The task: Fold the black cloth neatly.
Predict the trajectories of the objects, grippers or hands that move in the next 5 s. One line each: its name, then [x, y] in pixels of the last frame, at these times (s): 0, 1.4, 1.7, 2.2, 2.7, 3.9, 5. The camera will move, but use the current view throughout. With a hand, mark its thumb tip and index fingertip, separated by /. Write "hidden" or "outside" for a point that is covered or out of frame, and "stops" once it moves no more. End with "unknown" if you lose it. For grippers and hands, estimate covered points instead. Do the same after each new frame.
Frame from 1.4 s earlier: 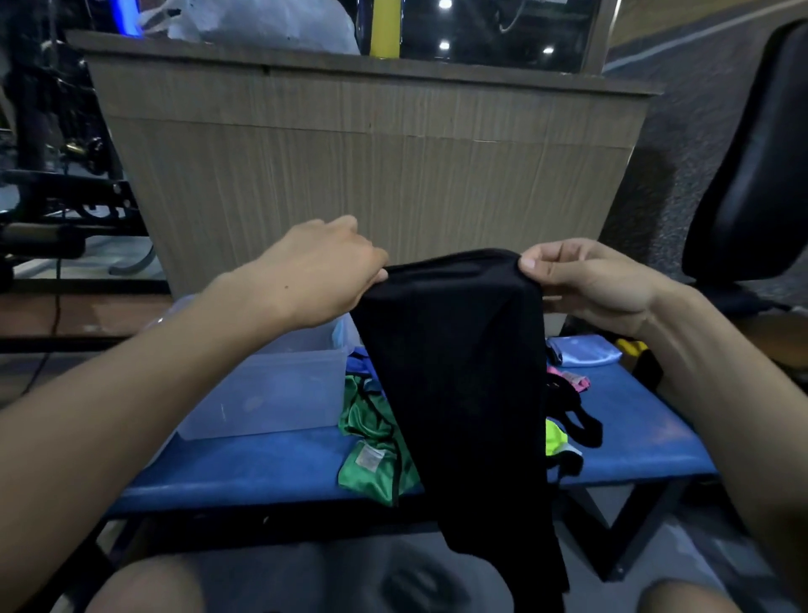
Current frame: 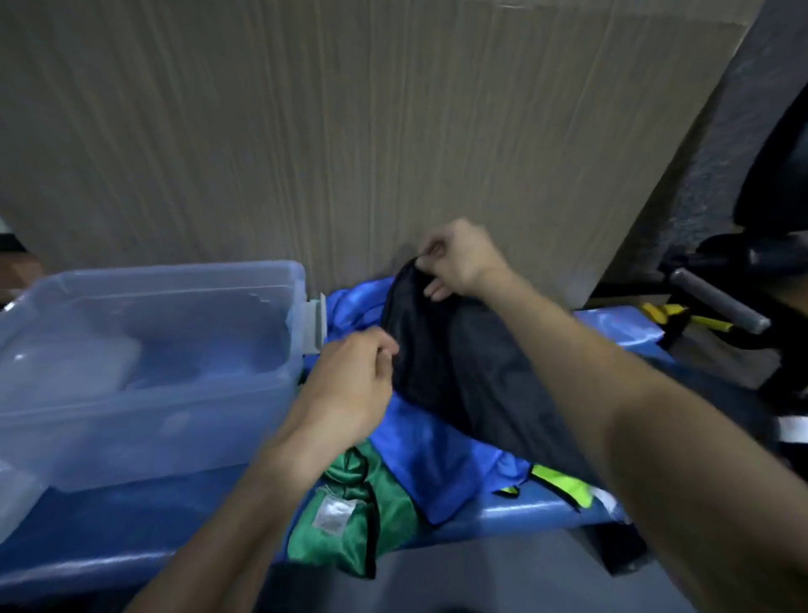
black cloth vest: [530, 386] [461, 392] [471, 387] [484, 384] [483, 381] [479, 386] [496, 381]
left hand: [381, 348]/[396, 354] [542, 417]/[547, 409] [637, 384]/[649, 381] [719, 341]/[732, 341] [697, 369]/[693, 375] [698, 314]/[718, 328] [741, 368]/[738, 372]
right hand: [426, 265]/[425, 264] [697, 400]/[706, 411] [701, 396]/[703, 389] [699, 395]/[675, 356] [729, 395]/[704, 371] [728, 421]/[720, 422] [762, 381]/[765, 353]

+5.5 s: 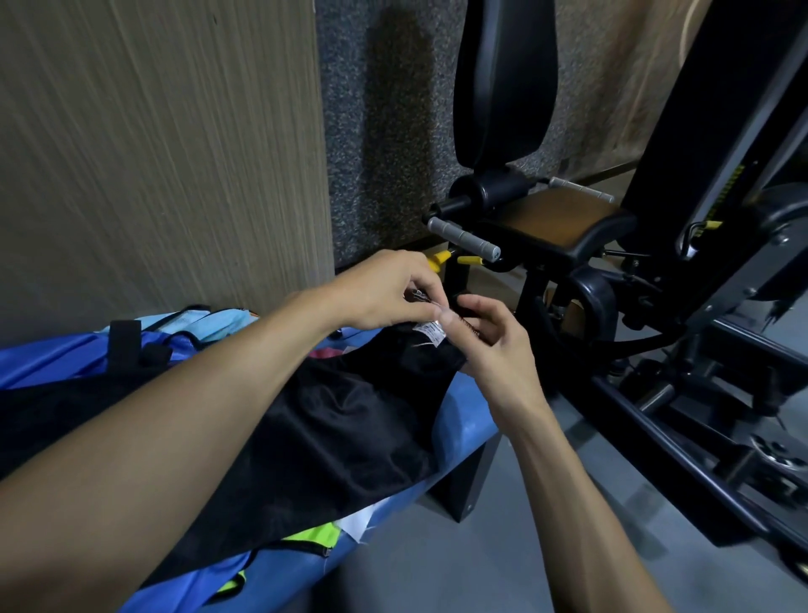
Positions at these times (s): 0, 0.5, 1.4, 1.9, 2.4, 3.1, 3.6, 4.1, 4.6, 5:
black cloth vest: [158, 455] [157, 451] [151, 456] [161, 453] [160, 452] [167, 454] [172, 471] [190, 466] [101, 496] [70, 492]
left hand: [440, 313]/[448, 310] [409, 296]/[403, 313] [427, 299]/[419, 284] [425, 289]/[428, 290] [426, 291]/[433, 276] [444, 301]/[457, 284] [293, 442]/[288, 404] [278, 452]/[282, 394] [15, 476]/[35, 440] outside
right hand: [447, 313]/[456, 305] [450, 328]/[446, 315] [454, 327]/[447, 321] [453, 324]/[449, 323] [459, 325]/[458, 333] [456, 302]/[460, 331] [453, 335]/[463, 364] [441, 309]/[441, 314] [109, 313]/[111, 320] outside

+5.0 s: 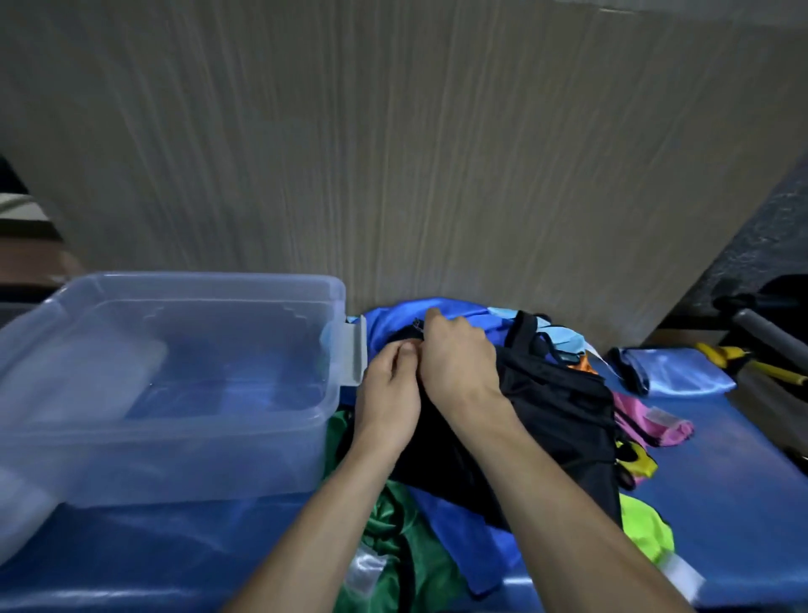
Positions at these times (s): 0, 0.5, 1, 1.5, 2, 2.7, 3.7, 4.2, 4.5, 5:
black cloth vest: [505, 423] [499, 436] [501, 438] [501, 438] [498, 442] [501, 440] [502, 439] [502, 435] [495, 433] [502, 436]
left hand: [411, 345]/[436, 346] [428, 349]/[433, 355] [398, 346]/[410, 354] [391, 349]/[395, 341] [438, 373]/[457, 351] [434, 371]/[441, 366] [422, 353]/[441, 339] [412, 344]/[429, 332] [393, 347]/[416, 329] [399, 358]/[421, 338]
right hand: [437, 333]/[435, 322] [415, 381]/[409, 333] [533, 419]/[545, 389] [540, 403]/[550, 392] [524, 409]/[507, 396] [517, 382]/[523, 361] [502, 375]/[512, 366] [511, 375]/[515, 370] [569, 395]/[582, 393] [596, 412]/[601, 408]

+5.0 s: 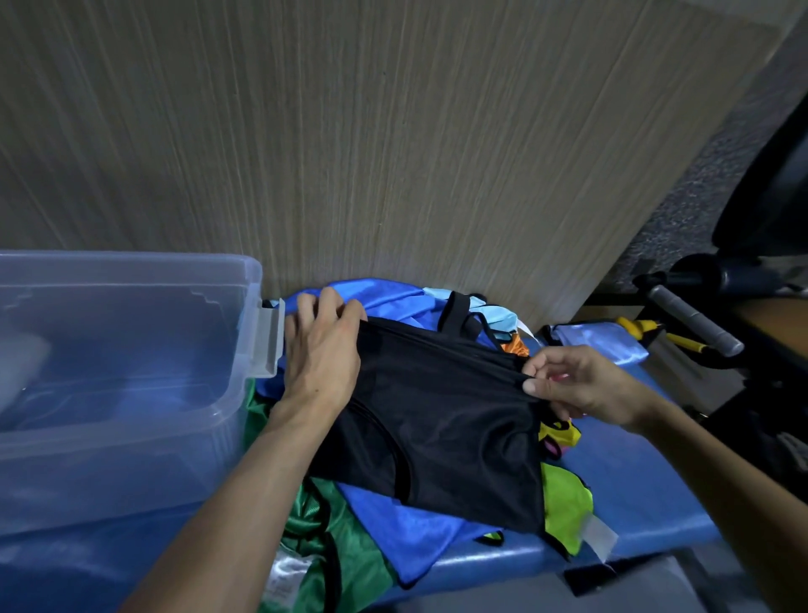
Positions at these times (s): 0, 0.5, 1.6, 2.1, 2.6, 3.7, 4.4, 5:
left hand: [328, 344]/[352, 322] [326, 337]/[352, 318] [417, 371]/[407, 338] [323, 347]/[327, 330] [318, 367]/[322, 325] [479, 430]/[467, 357] [419, 388]/[436, 362] [518, 337]/[497, 350]
right hand: [526, 390]/[531, 385] [522, 372]/[535, 374] [536, 341]/[547, 364] [526, 376]/[526, 403] [510, 381]/[507, 397] [548, 365]/[554, 406] [486, 371]/[505, 391] [502, 387]/[538, 411]

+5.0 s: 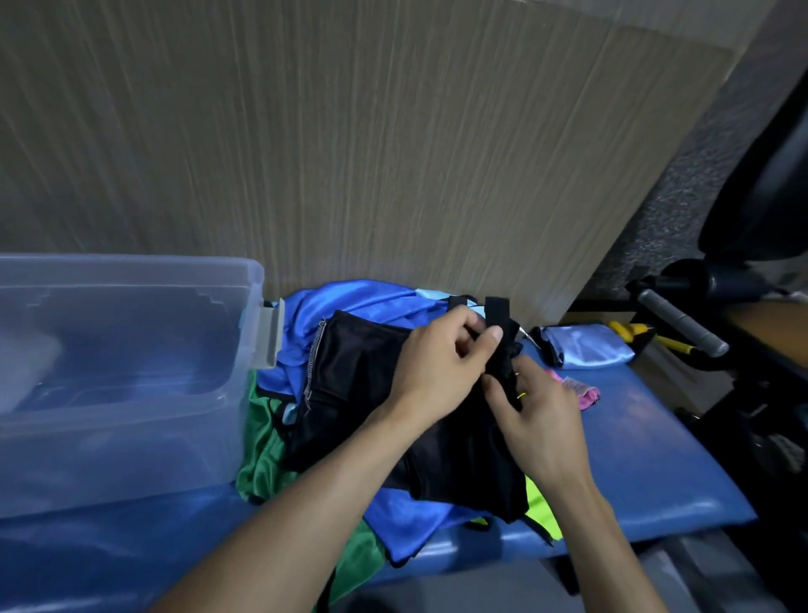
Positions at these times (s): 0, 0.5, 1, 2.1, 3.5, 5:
black cloth vest: [410, 411] [423, 413] [427, 411] [374, 381] [366, 400] [364, 399]
left hand: [500, 330]/[481, 342] [512, 371]/[519, 358] [444, 421]/[432, 351] [348, 325]/[339, 317] [345, 329]/[347, 330] [327, 329]/[351, 309]
right hand: [486, 377]/[518, 398] [515, 366]/[506, 379] [512, 337]/[508, 373] [341, 469]/[316, 395] [389, 382]/[390, 351] [397, 386]/[396, 343]

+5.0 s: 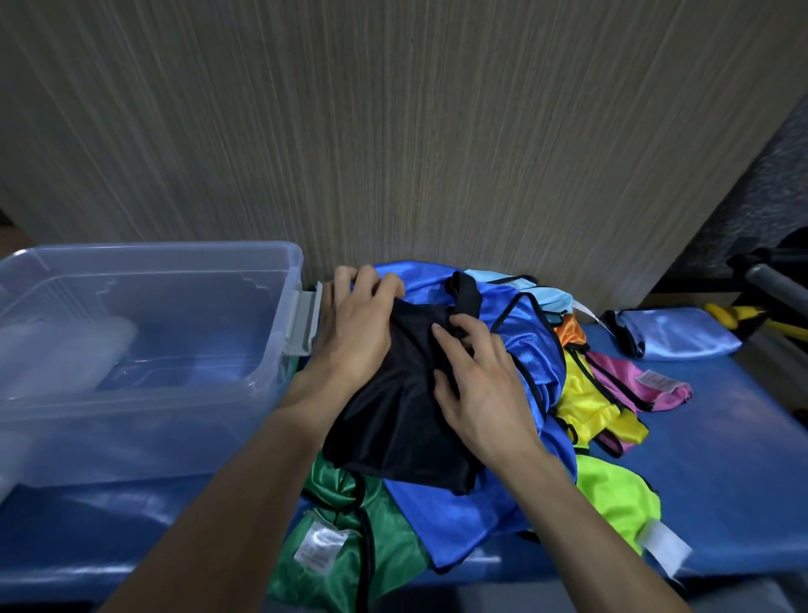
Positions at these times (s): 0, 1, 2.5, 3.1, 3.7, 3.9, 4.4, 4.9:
black cloth vest: [407, 389] [412, 374] [442, 415] [430, 398] [433, 405] stops
left hand: [368, 314]/[393, 293] [331, 423]/[414, 379] [405, 317]/[413, 338] [397, 303]/[389, 318] [452, 498]/[479, 446] [453, 491]/[477, 448] stops
right hand: [443, 376]/[442, 329] [460, 476]/[420, 434] [487, 339]/[485, 327] [493, 339]/[501, 307] outside/[468, 508] [478, 567]/[482, 509] [479, 523]/[490, 530] [462, 601]/[464, 530]

